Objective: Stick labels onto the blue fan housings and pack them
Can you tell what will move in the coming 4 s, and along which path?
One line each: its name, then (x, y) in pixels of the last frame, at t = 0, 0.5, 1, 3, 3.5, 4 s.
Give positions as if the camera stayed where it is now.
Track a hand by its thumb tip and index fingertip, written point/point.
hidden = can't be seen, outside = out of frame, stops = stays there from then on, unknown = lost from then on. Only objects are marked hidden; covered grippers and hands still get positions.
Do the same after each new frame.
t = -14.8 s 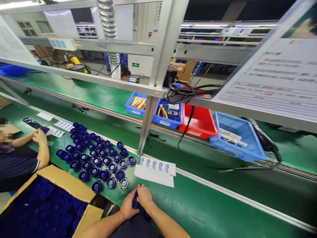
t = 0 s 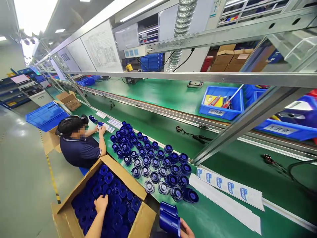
stack of blue fan housings: hidden hidden (179, 214) hidden (175, 214) (173, 214)
left hand: (107, 193)/(104, 194) (107, 198)/(108, 195) (120, 206)/(113, 201) (145, 157)/(144, 150) (160, 215)/(165, 196) (164, 226)/(162, 202)

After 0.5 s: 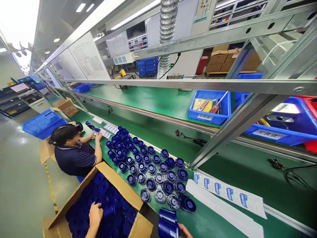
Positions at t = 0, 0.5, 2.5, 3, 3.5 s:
stack of blue fan housings: hidden (174, 225) hidden (168, 227) (165, 227)
left hand: (101, 210)/(103, 206) (115, 218)/(108, 213) (139, 164)/(137, 157) (152, 229)/(157, 207) outside/(154, 214)

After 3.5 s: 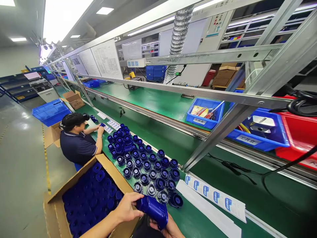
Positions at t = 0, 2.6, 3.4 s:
stack of blue fan housings: (154, 210) (176, 212) (154, 183)
blue fan housing: hidden (153, 195) (143, 177)
left hand: (144, 219)/(145, 199) (161, 194)/(158, 194) (148, 180)/(149, 177)
right hand: (155, 207)/(153, 207) (176, 208)/(172, 208) (158, 180)/(154, 176)

